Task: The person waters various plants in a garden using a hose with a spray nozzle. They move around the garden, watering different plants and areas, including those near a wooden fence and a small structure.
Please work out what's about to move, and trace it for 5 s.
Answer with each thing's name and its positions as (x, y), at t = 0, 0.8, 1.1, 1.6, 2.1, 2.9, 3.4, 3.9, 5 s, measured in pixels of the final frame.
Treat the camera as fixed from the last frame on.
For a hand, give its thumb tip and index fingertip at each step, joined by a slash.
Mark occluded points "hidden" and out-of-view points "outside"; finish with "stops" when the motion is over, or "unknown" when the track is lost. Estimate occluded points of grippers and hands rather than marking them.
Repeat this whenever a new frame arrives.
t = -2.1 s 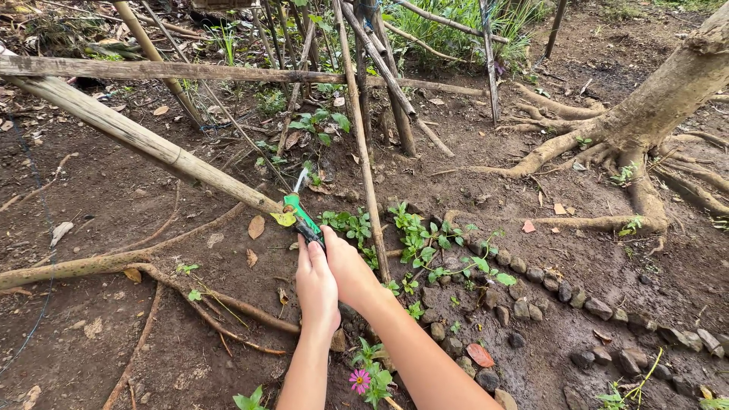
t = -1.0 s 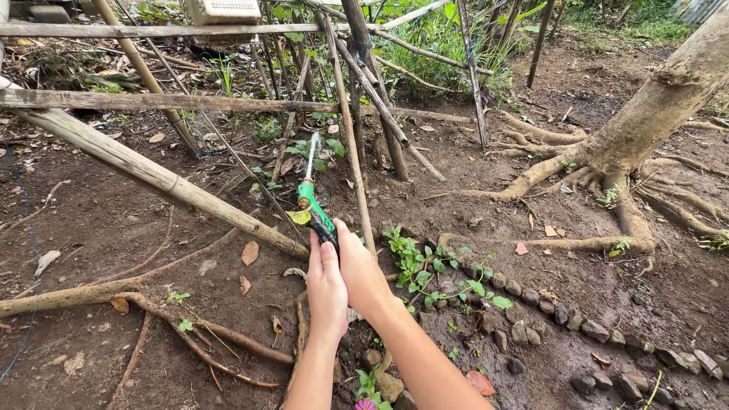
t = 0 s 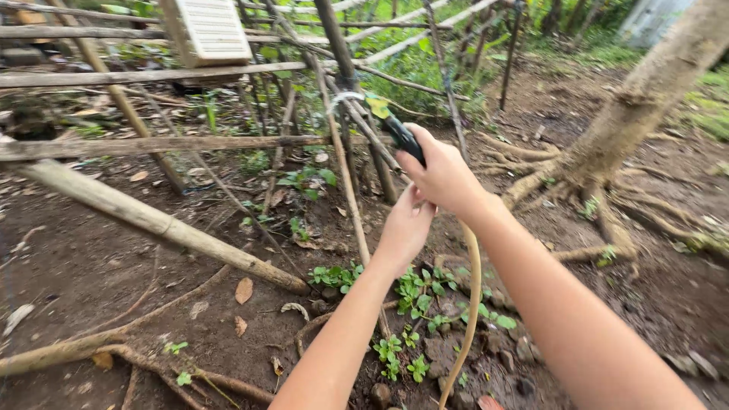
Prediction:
garden hose with green spray nozzle: (396, 129) (428, 116) (459, 112) (507, 93) (537, 88) (565, 52) (547, 92) (536, 92) (504, 44)
left hand: (435, 195)/(428, 175) (561, 291)/(542, 263) (601, 259)/(588, 252) (722, 212)/(702, 206) (657, 161)/(645, 159) (595, 71)/(582, 58) (572, 101)/(564, 99) (550, 97)/(545, 103) (518, 50)/(513, 52)
right hand: (400, 157)/(404, 128) (467, 140)/(463, 101) (504, 135)/(510, 90) (564, 110)/(574, 67) (582, 100)/(581, 67) (581, 68)/(580, 43) (555, 114)/(556, 92) (547, 110)/(547, 91) (513, 63)/(515, 44)

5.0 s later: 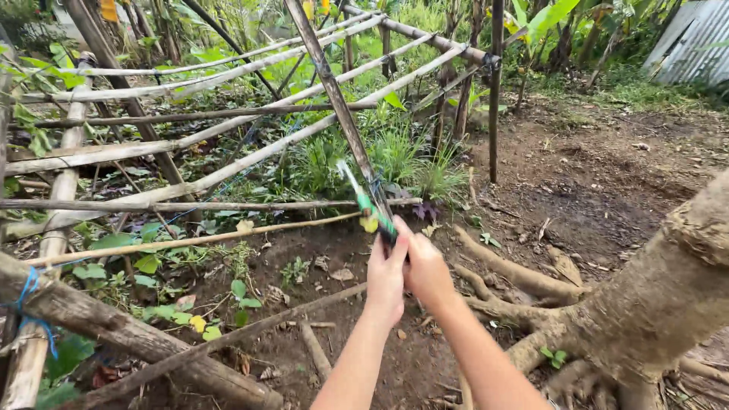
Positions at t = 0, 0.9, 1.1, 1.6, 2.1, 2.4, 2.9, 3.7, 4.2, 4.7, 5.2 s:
garden hose with green spray nozzle: (377, 216) (380, 184) (378, 179) (363, 151) (295, 135) (264, 131) (255, 133) (305, 191) (334, 209) (346, 198) (352, 186)
left hand: (401, 235)/(400, 227) (401, 198)/(401, 194) (400, 189)/(400, 186) (379, 161)/(383, 161) (305, 144)/(316, 147) (273, 140)/(287, 141) (263, 143)/(278, 146) (318, 199)/(326, 199) (349, 217)/(354, 218) (362, 210)/(366, 210) (368, 196)/(371, 196)
right hand: (399, 251)/(399, 217) (401, 213)/(397, 181) (401, 206)/(396, 175) (380, 178)/(377, 150) (311, 158)/(307, 131) (282, 155)/(279, 128) (275, 157)/(270, 131) (323, 210)/(319, 186) (351, 228)/(347, 204) (360, 221)/(361, 197) (370, 212)/(366, 185)

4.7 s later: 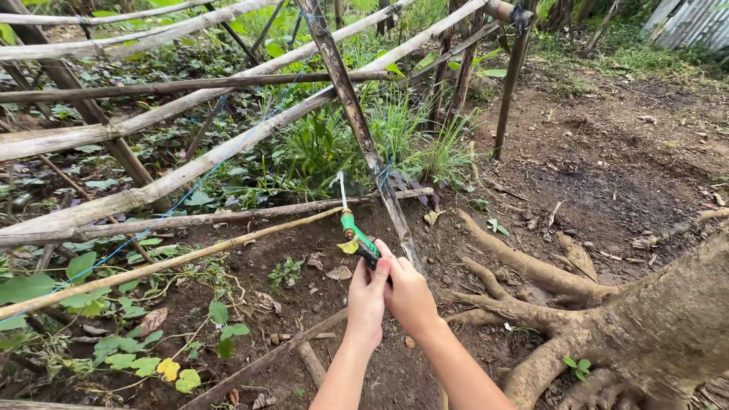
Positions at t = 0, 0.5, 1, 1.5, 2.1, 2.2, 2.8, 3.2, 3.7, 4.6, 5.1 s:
garden hose with green spray nozzle: (359, 239) (368, 222) (398, 213) (459, 187) (456, 151) (448, 136) (429, 94) (432, 95) (421, 100) (412, 106) (412, 105)
left hand: (382, 259)/(384, 253) (391, 241)/(391, 233) (425, 237)/(416, 223) (481, 206)/(470, 194) (474, 157)/(463, 158) (464, 149)/(454, 150) (448, 108)/(436, 106) (448, 110)/(434, 107) (435, 112)/(422, 110) (427, 120)/(417, 118) (425, 118)/(411, 118)
right hand: (378, 272)/(379, 239) (390, 256)/(387, 222) (415, 243)/(416, 212) (470, 212)/(470, 185) (465, 162)/(466, 147) (456, 158)/(457, 146) (436, 114)/(440, 101) (437, 113)/(438, 105) (426, 115)/(426, 107) (420, 122)/(422, 111) (419, 122)/(421, 109)

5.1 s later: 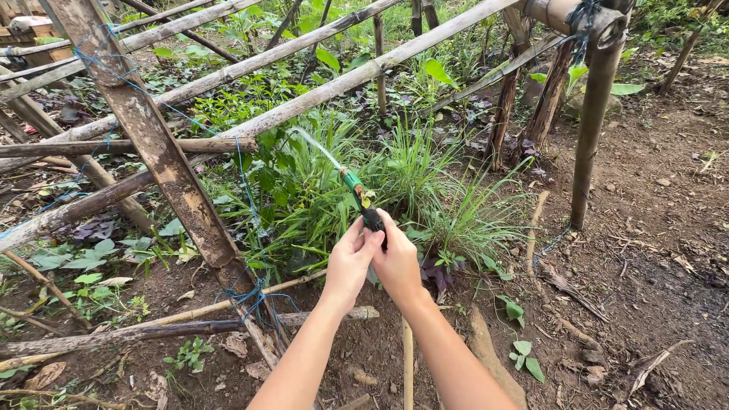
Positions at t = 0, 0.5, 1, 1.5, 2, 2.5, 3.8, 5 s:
garden hose with green spray nozzle: (363, 200) (363, 198) (366, 199) (364, 203) (364, 219) (354, 234) (366, 267) (381, 282)
left hand: (377, 233)/(368, 216) (380, 232)/(372, 212) (382, 234)/(373, 214) (380, 239)/(365, 218) (384, 256)/(371, 233) (375, 266)/(363, 246) (383, 290)/(380, 279) (399, 303)/(396, 294)
right hand: (368, 234)/(378, 209) (368, 233)/(378, 208) (371, 233)/(380, 209) (369, 238)/(381, 212) (371, 255)/(380, 230) (364, 266)/(372, 239) (375, 294)/(378, 273) (392, 310)/(393, 291)

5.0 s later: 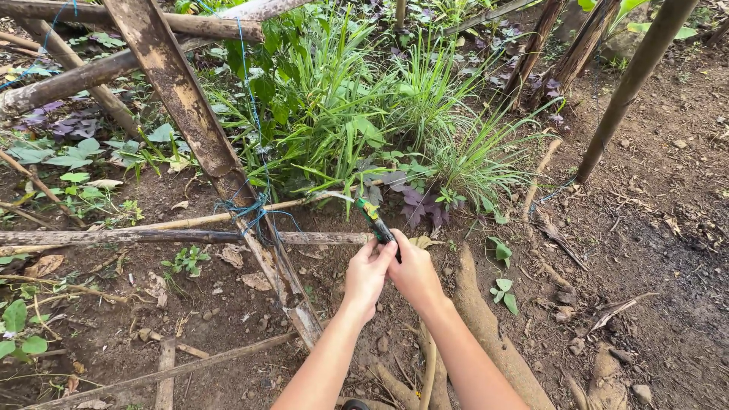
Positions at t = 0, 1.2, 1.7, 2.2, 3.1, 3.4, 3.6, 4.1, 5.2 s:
garden hose with green spray nozzle: (375, 221) (380, 222) (375, 218) (358, 215) (364, 215) (361, 216) (362, 218) (375, 214) (378, 223)
left hand: (391, 243)/(388, 234) (398, 248)/(397, 240) (394, 246)/(386, 232) (376, 241)/(367, 229) (380, 242)/(370, 230) (378, 242)/(368, 231) (380, 244)/(368, 232) (392, 246)/(374, 230) (393, 251)/(377, 237)
right hand: (384, 249)/(386, 231) (391, 251)/(393, 236) (383, 249)/(387, 229) (367, 243)/(369, 226) (370, 244)/(374, 227) (367, 244)/(376, 227) (369, 246)/(376, 227) (379, 245)/(386, 226) (383, 252)/(388, 235)

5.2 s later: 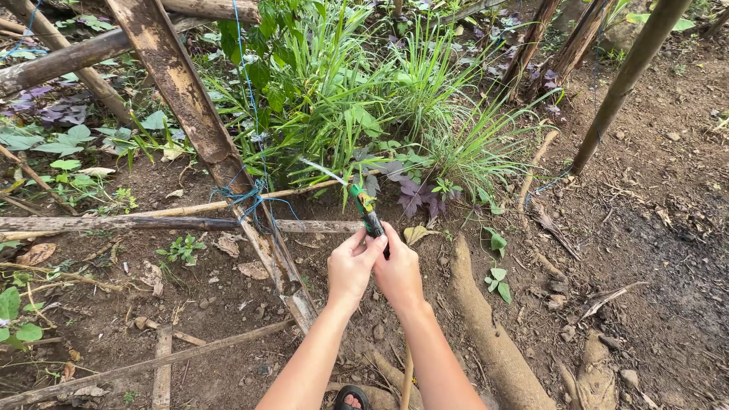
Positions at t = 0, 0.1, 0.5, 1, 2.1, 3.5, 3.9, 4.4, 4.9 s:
garden hose with green spray nozzle: (367, 211) (367, 213) (369, 214) (369, 216) (426, 245) (449, 246) stops
left hand: (382, 239)/(366, 225) (382, 240)/(368, 226) (385, 241)/(369, 228) (385, 245)/(369, 230) (433, 277)/(430, 262) (455, 277)/(452, 264) (460, 276)/(456, 262) (461, 276)/(462, 266) (457, 275)/(456, 266)
right hand: (372, 241)/(377, 223) (372, 241)/(375, 223) (374, 242)/(380, 223) (374, 245)/(381, 227) (425, 279)/(443, 256) (448, 281)/(467, 258) stops

